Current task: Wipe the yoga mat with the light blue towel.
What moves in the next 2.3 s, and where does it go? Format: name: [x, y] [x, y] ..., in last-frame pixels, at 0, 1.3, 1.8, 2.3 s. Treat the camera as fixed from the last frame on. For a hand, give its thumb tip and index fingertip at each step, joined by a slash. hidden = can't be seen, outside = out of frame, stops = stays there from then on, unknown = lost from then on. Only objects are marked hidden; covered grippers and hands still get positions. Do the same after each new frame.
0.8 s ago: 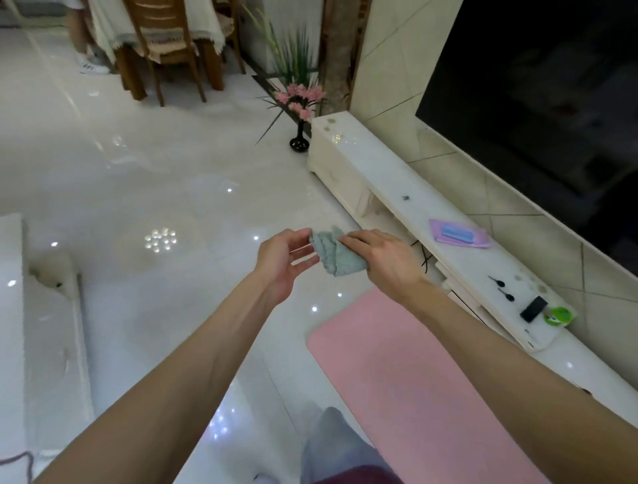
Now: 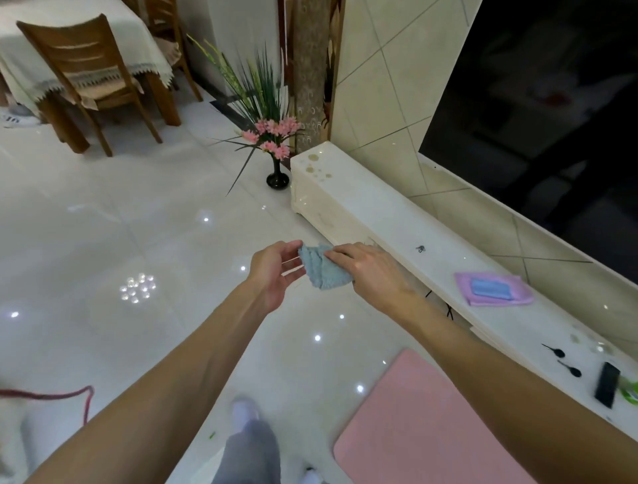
light blue towel: [323, 267] [337, 117] [334, 125] [342, 152]
left hand: [290, 250]/[304, 246] [329, 101]/[333, 103] [335, 114]/[335, 119] [336, 143]/[337, 147]
right hand: [362, 277]/[333, 254] [352, 131]/[343, 117] [341, 131]/[339, 125] [347, 156]/[347, 153]

